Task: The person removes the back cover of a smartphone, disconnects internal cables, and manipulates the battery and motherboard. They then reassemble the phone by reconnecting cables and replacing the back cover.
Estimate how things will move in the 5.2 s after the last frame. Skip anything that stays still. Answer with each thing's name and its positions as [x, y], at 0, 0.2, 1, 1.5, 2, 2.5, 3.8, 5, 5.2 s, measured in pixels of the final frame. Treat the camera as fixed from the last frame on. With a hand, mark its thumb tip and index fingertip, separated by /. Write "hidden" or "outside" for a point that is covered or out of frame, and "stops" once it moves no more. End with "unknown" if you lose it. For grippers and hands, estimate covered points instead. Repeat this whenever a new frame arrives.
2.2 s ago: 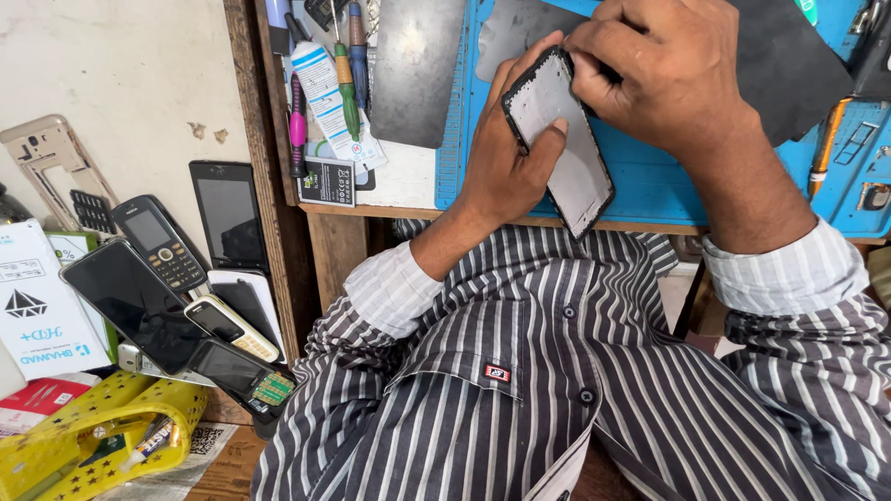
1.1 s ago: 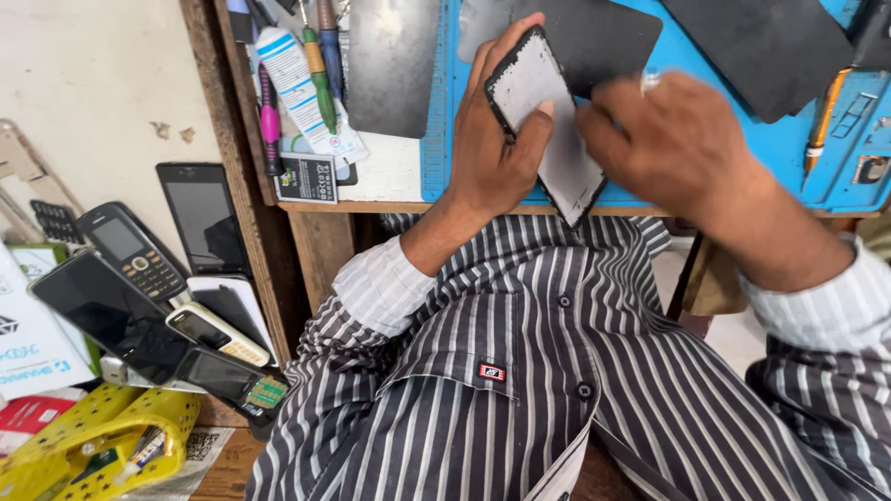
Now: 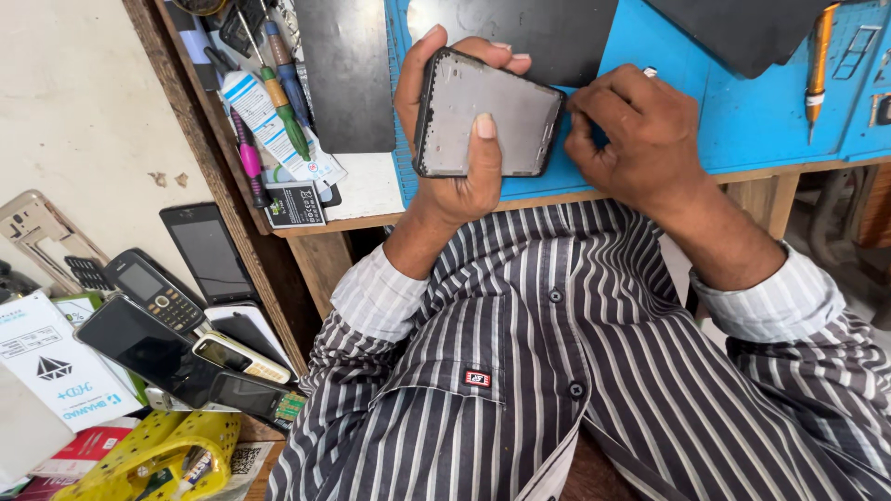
opened smartphone body with battery: [487, 117] [491, 124] [489, 119] [491, 121] [518, 145] [505, 141] [418, 87] outside outside
left hand: [487, 115]/[434, 35] [494, 119]/[442, 40] [492, 115]/[439, 35] [497, 117]/[445, 37] [535, 139]/[515, 69] [517, 139]/[488, 74] [350, 64]/outside [493, 38]/outside [495, 37]/outside
right hand: [580, 113]/[581, 109] [569, 147]/[567, 137] [586, 124]/[586, 114] [579, 130]/[578, 126] [588, 116]/[587, 107] [593, 120]/[592, 115] [651, 83]/[661, 64] [728, 21]/[710, 3] [698, 30]/[704, 28]

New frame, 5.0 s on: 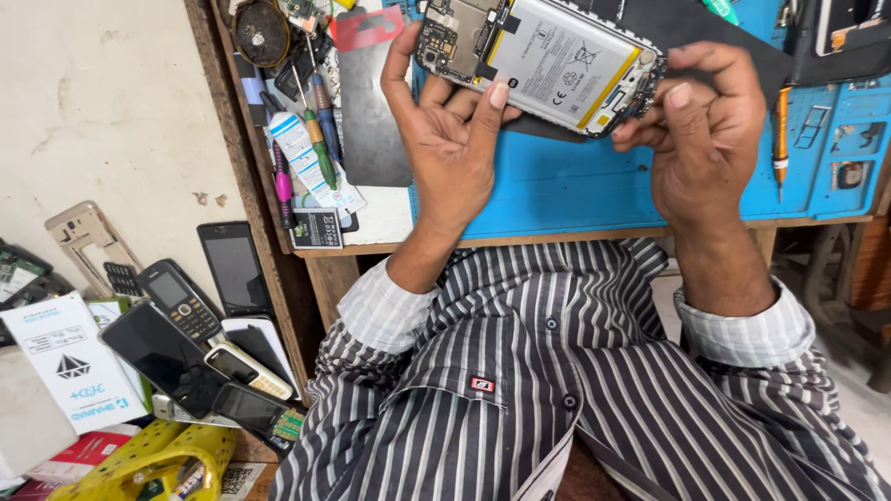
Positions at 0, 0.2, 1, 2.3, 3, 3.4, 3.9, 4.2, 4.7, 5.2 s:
opened smartphone body with battery: [537, 58] [538, 50] [537, 55] [532, 69] [538, 69] [534, 72] [522, 74] [529, 78] [532, 78] [522, 78]
left hand: [497, 89]/[414, 33] [498, 88]/[416, 37] [504, 92]/[425, 38] [507, 102]/[425, 46] [514, 113]/[429, 52] [511, 114]/[429, 52] [498, 101]/[416, 40] [508, 113]/[428, 53] [511, 114]/[430, 50] [493, 99]/[414, 30]
right hand: [683, 85]/[670, 71] [662, 91]/[668, 90] [654, 82]/[667, 62] [610, 101]/[650, 77] [638, 93]/[639, 75] [633, 94]/[636, 78] [626, 108]/[654, 70] [630, 94]/[654, 77] [626, 102]/[650, 90] [628, 115]/[643, 90]

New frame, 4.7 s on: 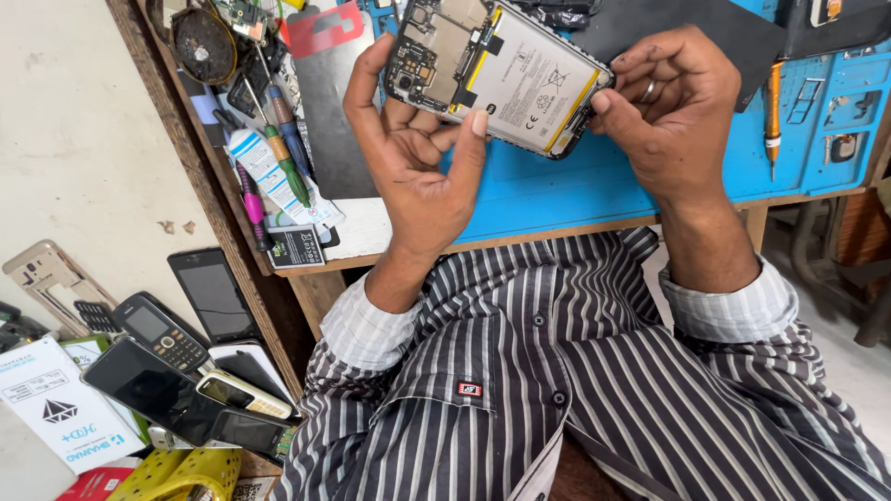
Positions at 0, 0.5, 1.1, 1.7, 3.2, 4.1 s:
opened smartphone body with battery: [498, 74] [488, 75] [479, 97] [491, 103] [484, 99] [470, 93]
left hand: [477, 116]/[382, 57] [457, 101]/[364, 35] [445, 103]/[362, 34] [457, 106]/[388, 27] [452, 119]/[373, 38] [439, 121]/[360, 45]
right hand: [602, 89]/[627, 75] [604, 104]/[619, 77] [565, 144]/[567, 130] [566, 187]/[563, 156] [580, 145]/[566, 157] [554, 152]/[577, 135]

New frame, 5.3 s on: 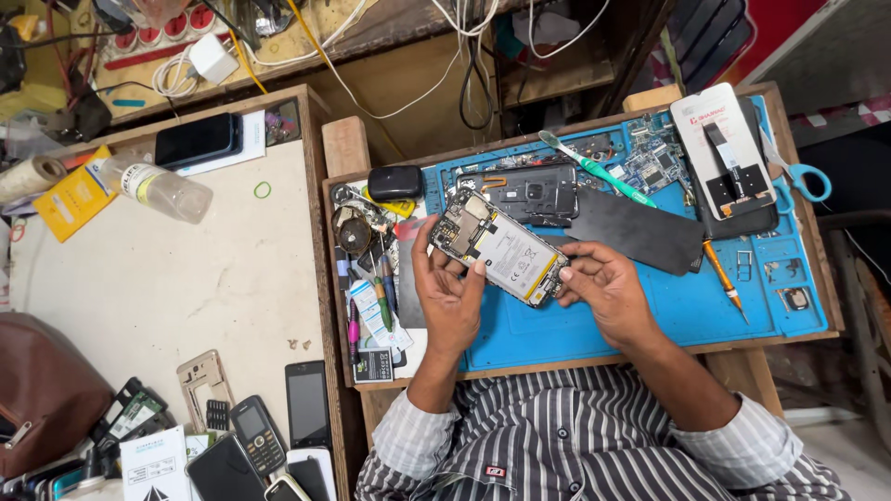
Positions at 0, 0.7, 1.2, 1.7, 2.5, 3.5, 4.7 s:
opened smartphone body with battery: [500, 248] [506, 251] [501, 250] [502, 257] [504, 261] [508, 269] [519, 262]
left hand: [480, 263]/[433, 217] [485, 265]/[437, 220] [479, 266]/[431, 226] [484, 276]/[434, 239] [491, 281]/[443, 245] [489, 274]/[453, 237] [541, 305]/[471, 254]
right hand: [564, 271]/[560, 251] [567, 274]/[561, 255] [568, 283]/[565, 251] [565, 290]/[572, 258] [566, 280]/[580, 270] [562, 327]/[554, 315] [563, 317]/[562, 311]

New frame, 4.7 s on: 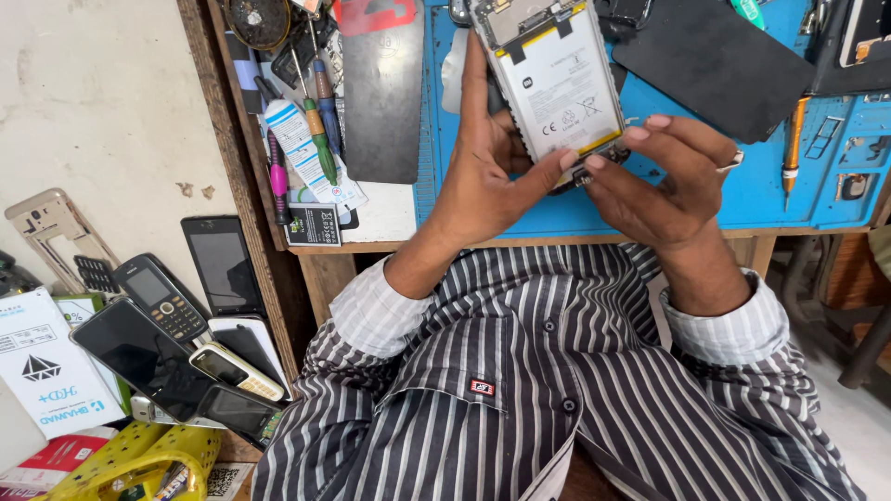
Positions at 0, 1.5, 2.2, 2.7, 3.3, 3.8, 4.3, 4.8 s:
opened smartphone body with battery: [547, 72] [539, 66] [535, 70] [534, 70] [541, 73] [543, 76] [519, 66] [524, 65]
left hand: [565, 151]/[468, 44] [566, 160]/[455, 51] [562, 152]/[458, 48] [559, 149]/[458, 53] [563, 157]/[457, 57] [566, 156]/[462, 57] [556, 147]/[439, 52] [564, 149]/[443, 51]
right hand: [585, 169]/[594, 165] [598, 163]/[613, 149] [592, 156]/[602, 144] [587, 160]/[596, 146] [613, 143]/[621, 122] [606, 140]/[626, 119] [592, 152]/[615, 103] [586, 146]/[617, 109]

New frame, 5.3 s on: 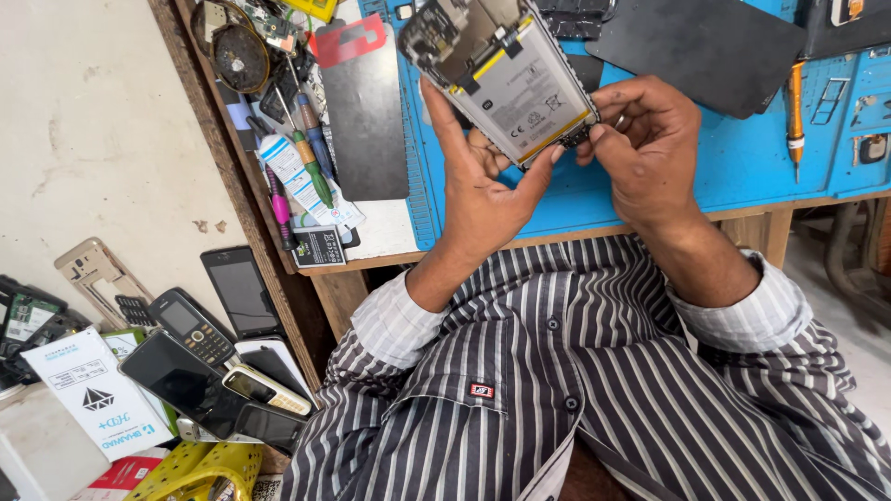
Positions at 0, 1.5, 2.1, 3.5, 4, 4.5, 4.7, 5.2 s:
opened smartphone body with battery: [503, 78] [428, 97] [460, 98] [546, 128] [553, 128] [552, 134] [552, 140] [552, 143]
left hand: [550, 149]/[423, 79] [375, 135]/[450, 65] [399, 107]/[476, 50] [491, 106]/[577, 91] [517, 98]/[582, 89] [506, 90]/[587, 89] [516, 96]/[589, 105] [515, 105]/[588, 117]
right hand: [595, 123]/[593, 112] [546, 187]/[551, 186] [612, 126]/[609, 110] [636, 118]/[636, 113] [654, 99]/[661, 97] [651, 41]/[644, 30] [614, 31]/[603, 21] [599, 27]/[605, 24]

